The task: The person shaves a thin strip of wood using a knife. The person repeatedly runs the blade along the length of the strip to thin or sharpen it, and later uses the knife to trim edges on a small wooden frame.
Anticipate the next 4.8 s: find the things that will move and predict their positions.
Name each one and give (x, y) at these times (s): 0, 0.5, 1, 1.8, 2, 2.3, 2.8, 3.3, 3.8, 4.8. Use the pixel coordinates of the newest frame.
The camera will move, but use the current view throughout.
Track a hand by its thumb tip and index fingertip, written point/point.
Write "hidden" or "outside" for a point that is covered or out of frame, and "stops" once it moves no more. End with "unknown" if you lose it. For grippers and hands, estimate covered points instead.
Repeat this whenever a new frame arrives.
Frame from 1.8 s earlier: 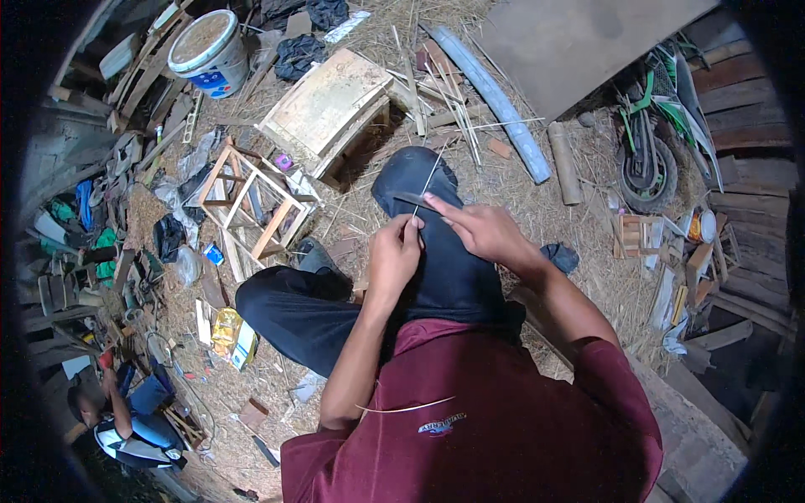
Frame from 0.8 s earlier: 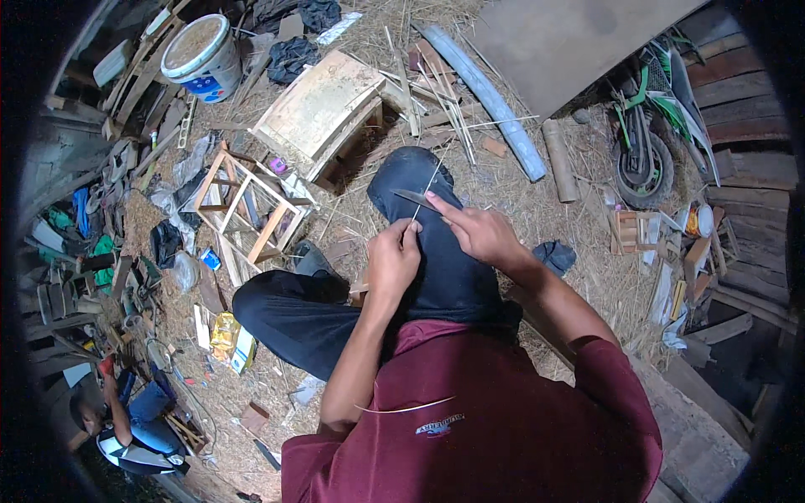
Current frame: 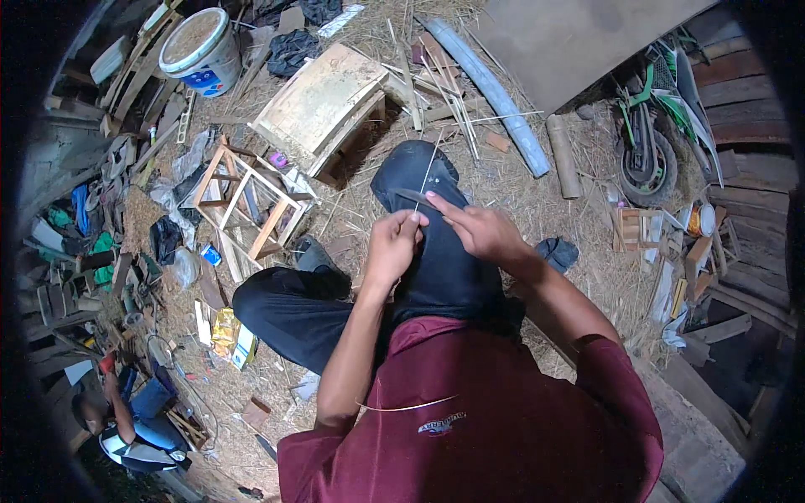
knife with dark blade: (424, 200) (438, 179) (449, 174) (424, 204) (432, 189) (429, 200) (445, 175) (424, 203) (443, 180) (449, 178)
thin wood strip: (428, 174) (400, 245) (431, 193) (426, 192) (416, 218) (422, 195) (425, 223) (429, 172) (418, 228) (414, 238)
left hand: (415, 217)/(425, 228) (384, 284)/(394, 293) (415, 239)/(422, 250) (406, 241)/(411, 243) (397, 267)/(404, 273) (408, 242)/(417, 253) (403, 268)/(411, 279) (414, 222)/(419, 226) (392, 284)/(399, 288) (396, 288)/(404, 297)
right hand: (453, 223)/(433, 195) (462, 209)/(446, 176) (470, 203)/(454, 169) (455, 225)/(435, 197) (458, 218)/(440, 188) (459, 222)/(441, 192) (468, 208)/(453, 174) (455, 230)/(433, 201) (465, 214)/(449, 182) (467, 210)/(456, 178)

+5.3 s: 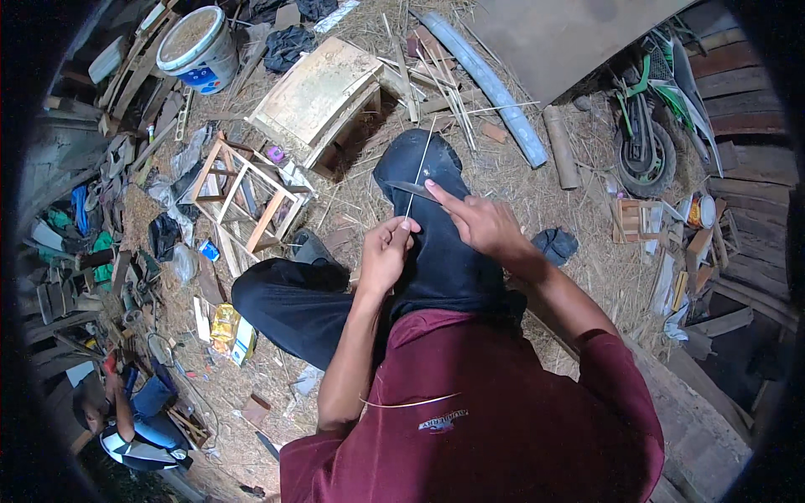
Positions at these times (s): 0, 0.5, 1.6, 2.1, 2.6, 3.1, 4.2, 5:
knife with dark blade: (423, 191) (416, 197) (432, 163) (416, 165) (431, 155) (414, 172) (458, 137) (409, 181)
thin wood strip: (420, 167) (410, 180) (419, 209) (423, 166) (400, 204) (416, 182) (417, 167) (413, 183)
left hand: (407, 221)/(418, 230) (399, 233)/(408, 241) (401, 248)/(411, 259) (408, 216)/(418, 224) (385, 259)/(392, 269) (399, 232)/(407, 245) (407, 223)/(415, 234) (398, 243)/(404, 257)
right hand: (453, 215)/(430, 186) (450, 219)/(424, 190) (454, 190)/(437, 157) (442, 190)/(422, 159) (451, 183)/(436, 149) (441, 195)/(421, 164) (471, 168)/(464, 135) (435, 204)/(414, 174)

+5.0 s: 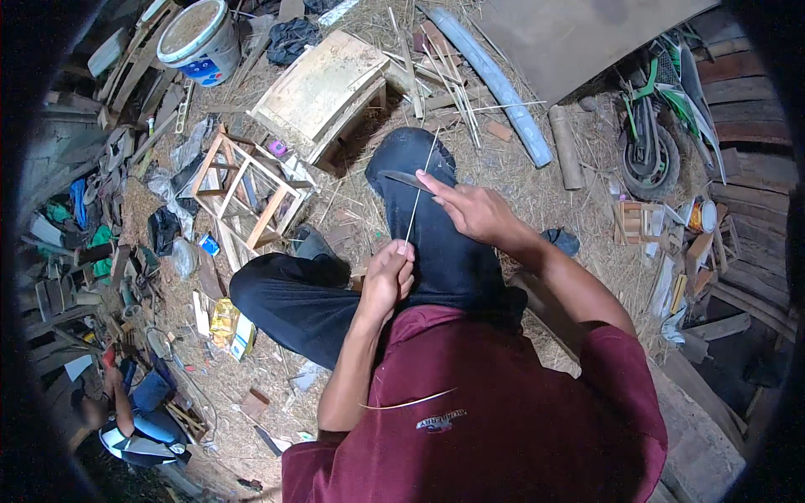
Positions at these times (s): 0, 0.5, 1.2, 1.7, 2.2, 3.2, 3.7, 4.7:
knife with dark blade: (416, 181) (436, 162) (432, 168) (418, 187) (428, 165) (426, 164) (422, 181) (442, 107)
thin wood strip: (421, 184) (400, 242) (419, 229) (430, 161) (413, 230) (397, 243) (435, 162) (358, 154)
left hand: (404, 244)/(410, 258) (383, 302)/(389, 315) (391, 280)/(398, 292) (418, 216)/(426, 228) (388, 289)/(397, 302) (379, 303)/(387, 312) (416, 216)/(420, 225) (363, 225)/(378, 233)
right hand: (443, 205)/(422, 174) (457, 188)/(444, 155) (454, 195)/(438, 160) (446, 207)/(423, 177) (451, 194)/(435, 160) (452, 191)/(434, 159) (450, 202)/(426, 173) (412, 138)/(412, 125)

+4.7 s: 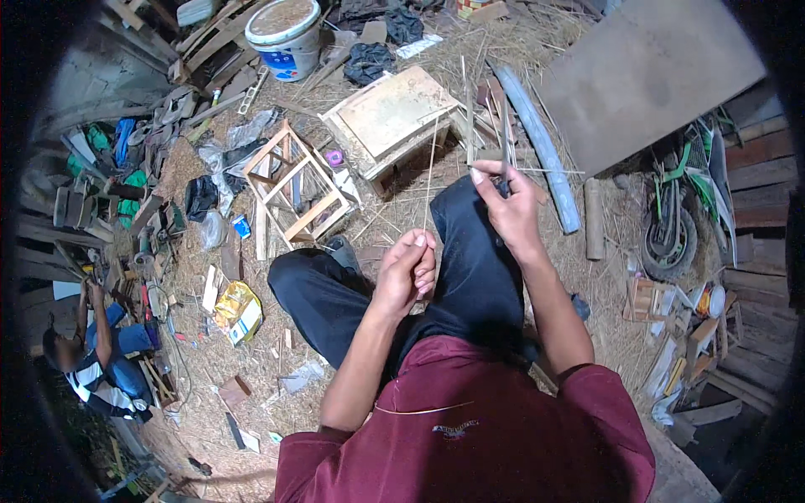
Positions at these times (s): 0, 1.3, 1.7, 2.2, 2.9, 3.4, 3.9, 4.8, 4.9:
knife with dark blade: (506, 153) (396, 101) (405, 154) (415, 164) (443, 154) (470, 148) (557, 123) (473, 217) (474, 217)
thin wood strip: (430, 175) (381, 189) (384, 222) (365, 203) (315, 199) (380, 195) (442, 183) (483, 212) (484, 215)
left hand: (419, 236)/(430, 246) (392, 245)/(400, 238) (336, 212)/(343, 203) (329, 207)/(338, 197) (256, 216)/(262, 206) (189, 228)/(191, 212) (414, 229)/(424, 237) (452, 255)/(455, 261) (448, 260)/(452, 265)
right hand: (478, 173)/(478, 163) (368, 138)/(370, 137) (389, 195)/(391, 191) (396, 206)/(398, 203) (414, 193)/(415, 187) (444, 188)/(447, 183) (543, 150)/(543, 121) (492, 244)/(479, 211) (493, 245)/(480, 212)

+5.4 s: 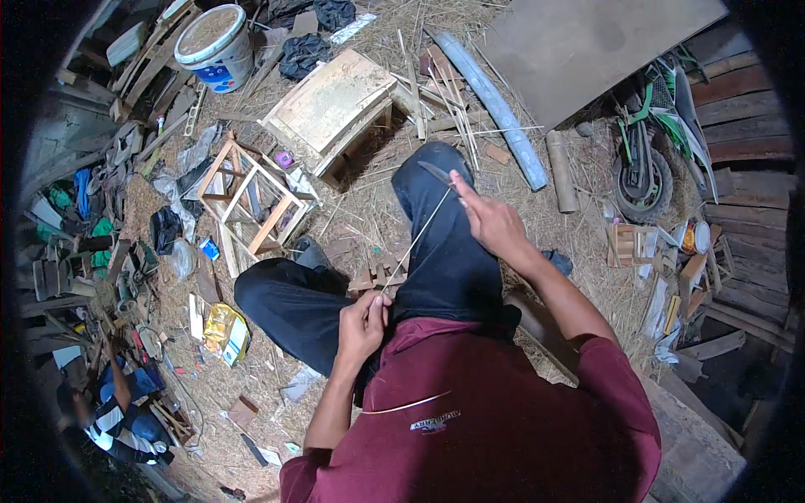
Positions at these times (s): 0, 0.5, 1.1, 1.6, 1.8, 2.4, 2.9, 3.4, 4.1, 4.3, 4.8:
knife with dark blade: (448, 179) (429, 206) (439, 192) (431, 202) (441, 196) (427, 195) (439, 172) (423, 192) (446, 171) (439, 179) (439, 184)
thin wood strip: (416, 240) (431, 167) (431, 212) (440, 185) (443, 199) (432, 189) (411, 232) (433, 174) (416, 233) (438, 198) (427, 180)
left hand: (379, 296)/(386, 302) (413, 229)/(424, 233) (398, 276)/(398, 277) (420, 240)/(426, 247) (414, 257)/(420, 263) (405, 245)/(415, 251) (375, 291)/(379, 298) (409, 227)/(417, 231) (382, 285)/(390, 292) (404, 250)/(410, 256) (403, 244)/(410, 247)
right hand: (463, 207)/(453, 175) (456, 217)/(447, 183) (460, 218)/(443, 186) (454, 228)/(436, 198) (462, 221)/(446, 191) (453, 214)/(437, 183) (459, 200)/(445, 168) (446, 215)/(427, 185) (462, 198)/(454, 164) (459, 195)/(450, 162) (459, 202)/(447, 170)

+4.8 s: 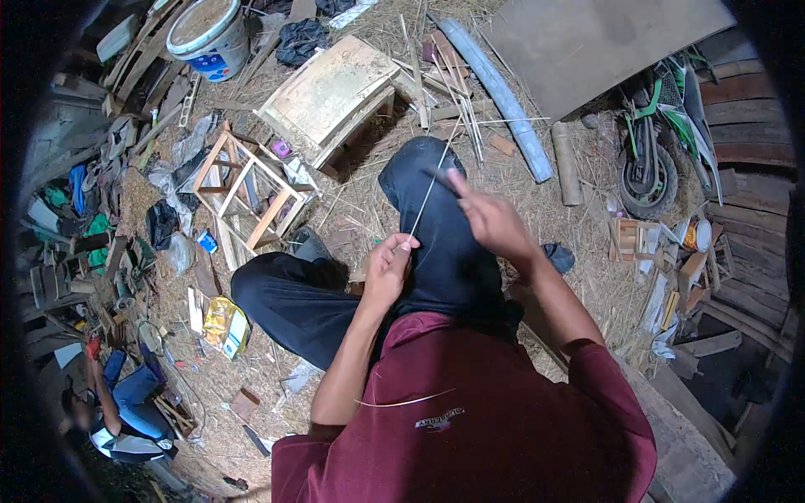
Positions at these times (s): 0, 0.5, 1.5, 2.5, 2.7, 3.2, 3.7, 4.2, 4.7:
knife with dark blade: (448, 182) (434, 175) (443, 167) (455, 165) (437, 182) (459, 164) (446, 175) (424, 192) (435, 193)
thin wood strip: (435, 176) (427, 207) (416, 231) (387, 244) (434, 197) (392, 235) (430, 218) (434, 194) (430, 215)
left hand: (409, 243)/(416, 245) (397, 272)/(404, 275) (377, 289)/(386, 295) (366, 304)/(374, 311) (396, 267)/(403, 274) (365, 302)/(373, 307) (392, 277)/(393, 275) (397, 256)/(394, 254) (393, 278)/(390, 277)
right hand: (468, 201)/(457, 168) (456, 203)/(440, 170) (462, 194)/(449, 162) (472, 195)/(459, 161) (463, 203)/(449, 169) (472, 191)/(466, 156) (467, 203)/(454, 170) (452, 215)/(436, 182) (456, 218)/(441, 187)

